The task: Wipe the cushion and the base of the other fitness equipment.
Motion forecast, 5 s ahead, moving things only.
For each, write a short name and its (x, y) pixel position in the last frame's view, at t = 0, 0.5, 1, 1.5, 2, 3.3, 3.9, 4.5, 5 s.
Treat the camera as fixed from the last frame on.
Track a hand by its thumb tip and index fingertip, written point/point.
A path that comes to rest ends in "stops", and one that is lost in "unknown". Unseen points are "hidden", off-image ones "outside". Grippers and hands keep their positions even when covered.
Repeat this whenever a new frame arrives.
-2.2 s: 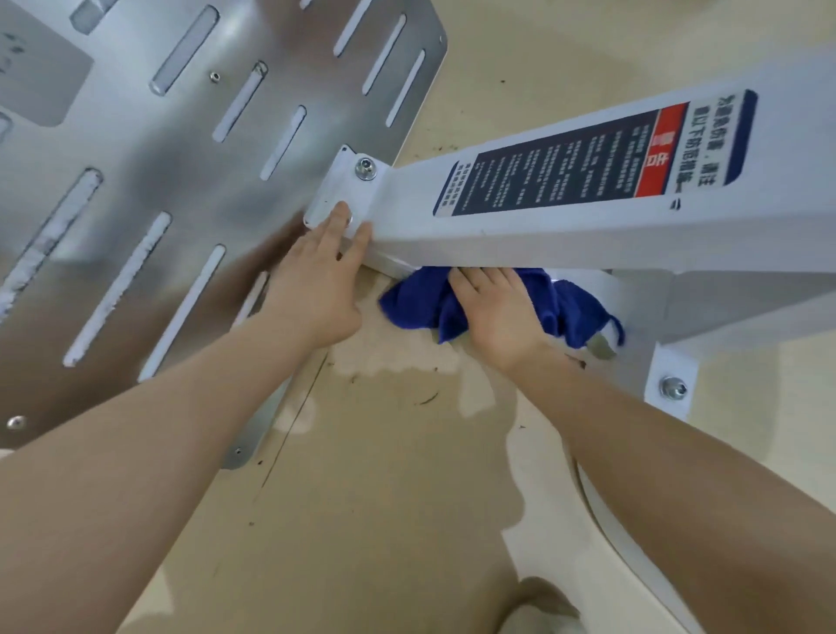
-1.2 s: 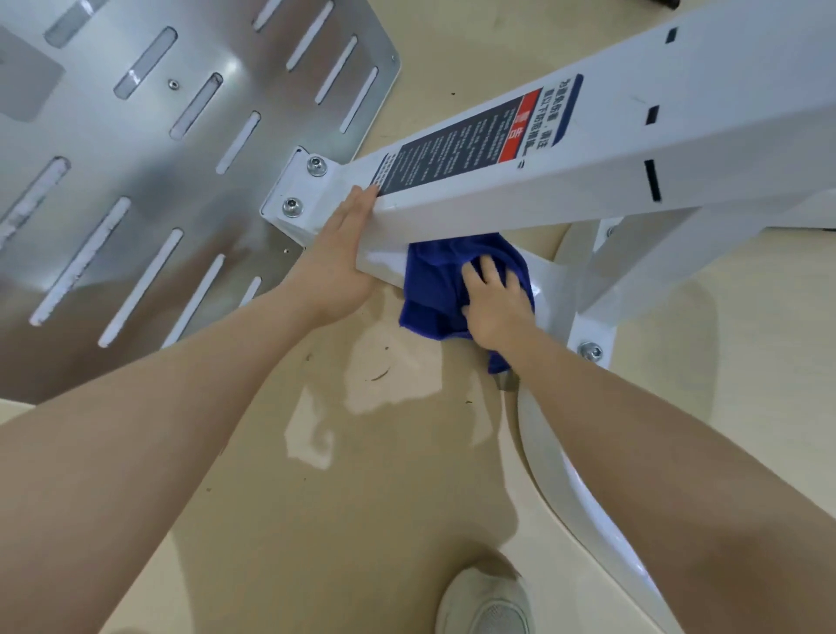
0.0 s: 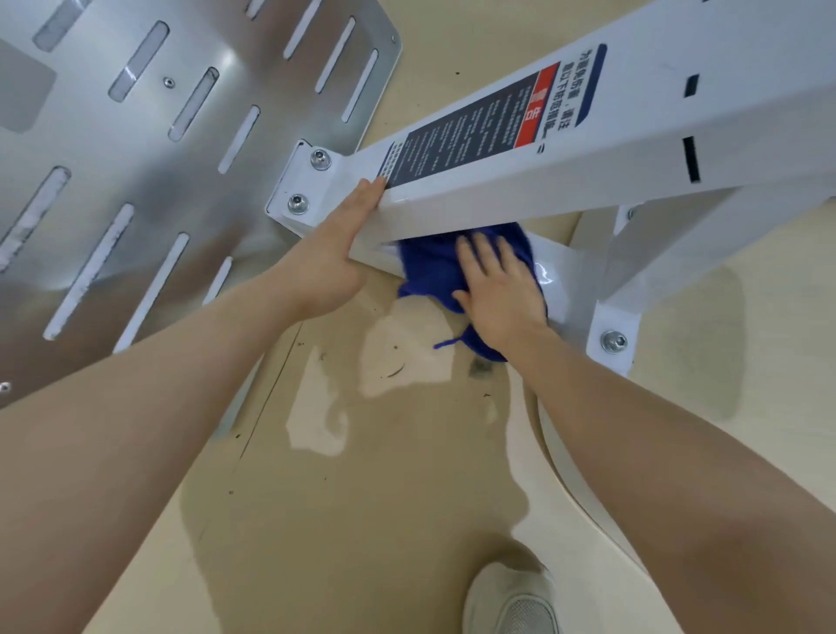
blue cleaning cloth: (464, 277) (427, 273) (447, 272) (520, 315) (640, 274) (694, 284) (656, 267) (704, 244) (699, 247)
left hand: (345, 273)/(382, 176) (335, 261)/(377, 175) (342, 268)/(376, 177) (367, 271)/(377, 176) (525, 255)/(606, 100) (542, 266)/(608, 102) (531, 260)/(609, 98) (530, 253)/(613, 95) (537, 267)/(615, 107)
right hand: (458, 288)/(472, 235) (414, 264)/(415, 232) (403, 262)/(401, 222) (569, 318)/(553, 281) (723, 246)/(736, 219) (712, 222)/(771, 185) (672, 271)/(750, 184) (685, 268)/(765, 185) (712, 259)/(715, 210)

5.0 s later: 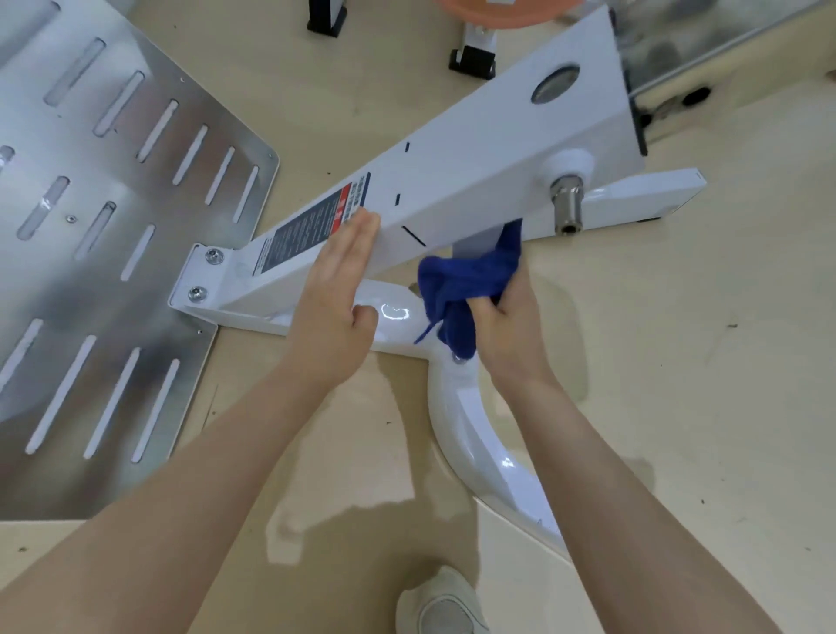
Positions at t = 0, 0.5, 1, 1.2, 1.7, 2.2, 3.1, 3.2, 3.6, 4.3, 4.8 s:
blue cleaning cloth: (468, 281) (590, 239) (683, 129) (821, 48) outside outside (540, 466) (524, 417) (461, 372) (482, 439) (434, 433)
left hand: (355, 312)/(371, 212) (393, 240)/(402, 168) (531, 140)/(568, 74) (531, 132)/(573, 86) (504, 190)/(571, 85) (486, 183)/(507, 77) (434, 273)/(458, 191) (401, 350)/(443, 299) (423, 424)/(431, 381) (438, 466)/(456, 422) (399, 490)/(403, 431)
right hand: (473, 287)/(473, 257) (633, 241)/(609, 209) (768, 84)/(747, 58) outside (756, 51)/outside (719, 1)/outside (579, 436)/(557, 425) (570, 402)/(553, 391) (458, 387)/(478, 347) (483, 498)/(453, 457) (440, 454)/(457, 451)

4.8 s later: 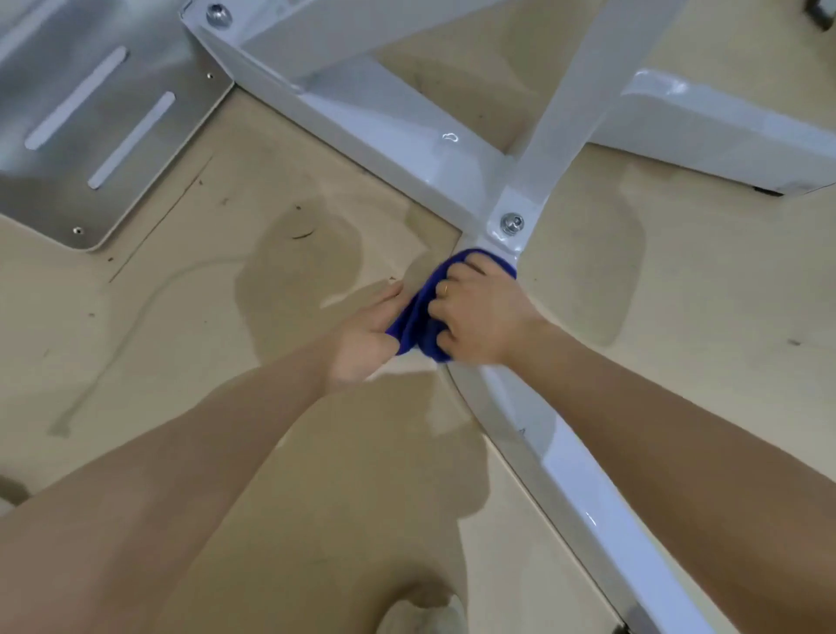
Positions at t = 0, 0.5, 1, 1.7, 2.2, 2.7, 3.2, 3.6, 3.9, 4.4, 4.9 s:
blue cleaning cloth: (444, 298) (465, 301) (470, 294) (494, 377) (459, 363) (506, 354) (533, 404) (507, 420) (531, 448) (518, 380) (534, 436)
left hand: (382, 340)/(409, 284) (387, 331)/(402, 293) (409, 308)/(404, 306) (442, 320)/(451, 354) (375, 345)/(405, 369) (475, 345)/(474, 315) (496, 363)/(486, 330) (507, 390)/(502, 367) (507, 384)/(501, 365) (489, 388)/(491, 351) (482, 395)/(504, 403)
right hand: (442, 320)/(460, 329) (439, 349)/(453, 348) (455, 348)/(455, 283) (480, 431)/(459, 404) (478, 404)/(446, 370) (471, 418)/(491, 344) (517, 450)/(499, 399) (508, 464)/(486, 415) (536, 492)/(516, 409) (477, 398)/(523, 340) (527, 465)/(543, 399)

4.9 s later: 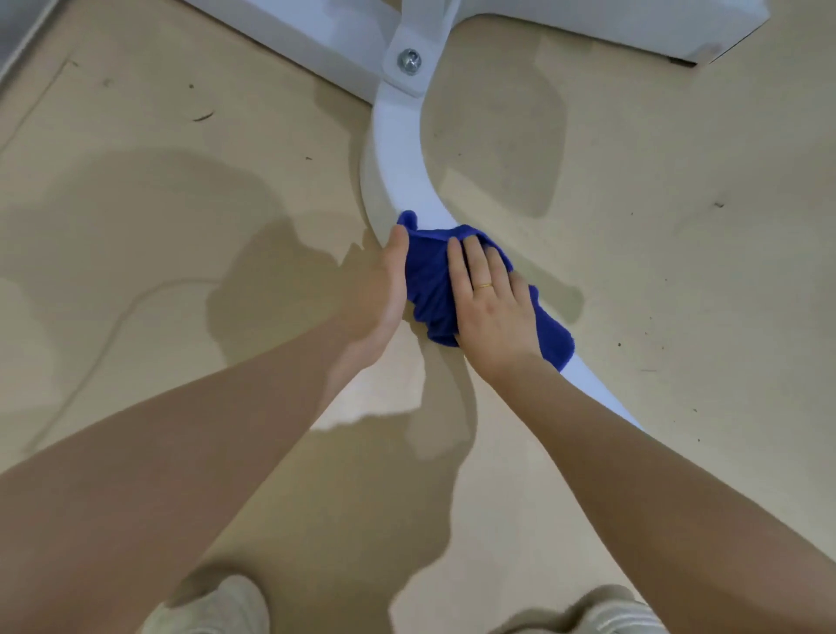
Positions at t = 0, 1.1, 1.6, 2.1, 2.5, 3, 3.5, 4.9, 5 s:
blue cleaning cloth: (468, 288) (498, 343) (564, 405) (627, 472) (648, 496) (628, 430) (629, 437) (648, 430) (661, 441)
left hand: (399, 231)/(428, 248) (473, 322)/(486, 323) (540, 412)/(537, 413) (601, 437)/(609, 444) (614, 450)/(606, 434) (597, 419)/(532, 397) (596, 416)/(548, 380) (610, 432)/(607, 397) (611, 432)/(575, 393)
right hand: (466, 319)/(469, 247) (504, 389)/(505, 309) (571, 468)/(578, 384) (622, 518)/(627, 441) (659, 535)/(647, 466) (642, 425)/(623, 419) (628, 438)/(606, 407) (640, 415)/(654, 426) (657, 432)/(659, 436)

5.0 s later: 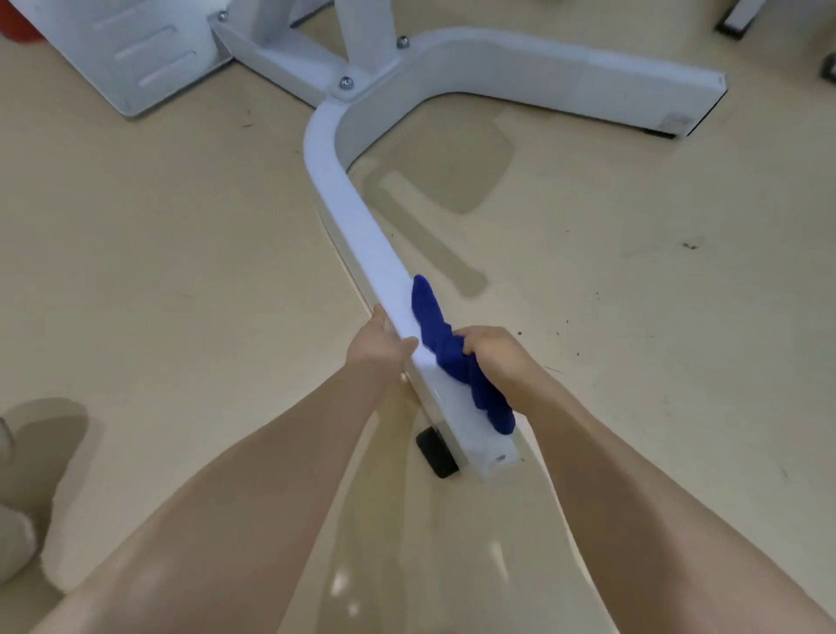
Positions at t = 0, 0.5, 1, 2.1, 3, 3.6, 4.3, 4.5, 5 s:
blue cleaning cloth: (457, 356) (530, 268) (586, 189) outside (805, 64) (645, 85) (682, 99) (646, 83) (642, 88)
left hand: (410, 334)/(396, 302) (449, 144)/(454, 122) (473, 47)/(496, 36) outside (729, 48)/(710, 27) (626, 77)/(636, 52) (636, 98)/(638, 49) (640, 101)/(637, 51) (657, 101)/(653, 50)
right hand: (455, 345)/(452, 346) (544, 238)/(522, 258) (604, 122)/(575, 142) outside (812, 45)/(807, 39) (639, 96)/(642, 52) (679, 121)/(691, 93) (637, 87)/(647, 49) (647, 103)/(650, 61)

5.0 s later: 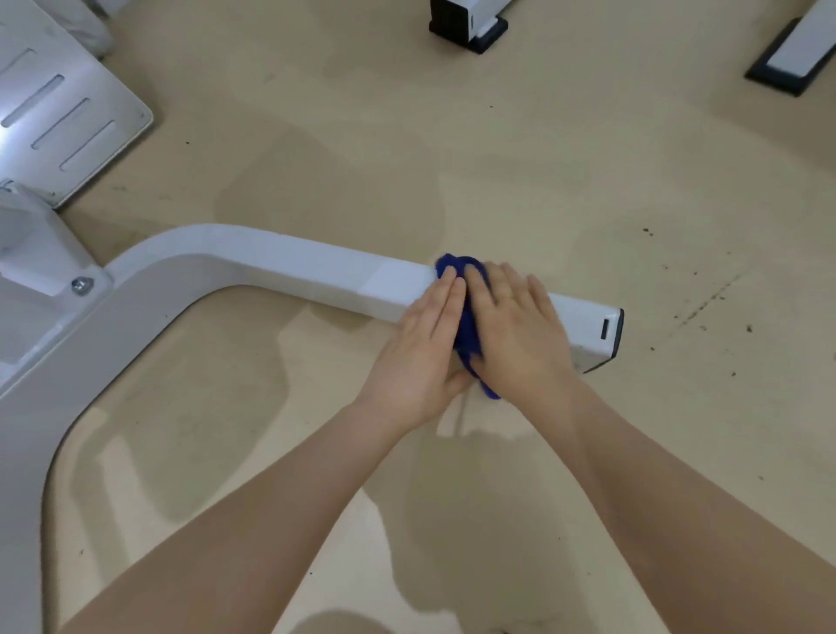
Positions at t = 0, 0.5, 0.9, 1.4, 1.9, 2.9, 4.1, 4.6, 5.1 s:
blue cleaning cloth: (468, 314) (354, 274) (343, 274) (287, 266) (287, 269) (39, 521) (90, 386) (51, 407) (69, 393)
left hand: (470, 365)/(458, 273) (280, 327)/(258, 254) (240, 307)/(230, 239) (205, 312)/(198, 245) (136, 364)/(117, 285) outside outside unknown
right hand: (478, 340)/(487, 262) (365, 291)/(349, 233) (357, 305)/(349, 248) (298, 281)/(291, 234) (303, 289)/(284, 241) outside (67, 375)/(103, 357) (55, 417)/(77, 404) (41, 395)/(84, 375)

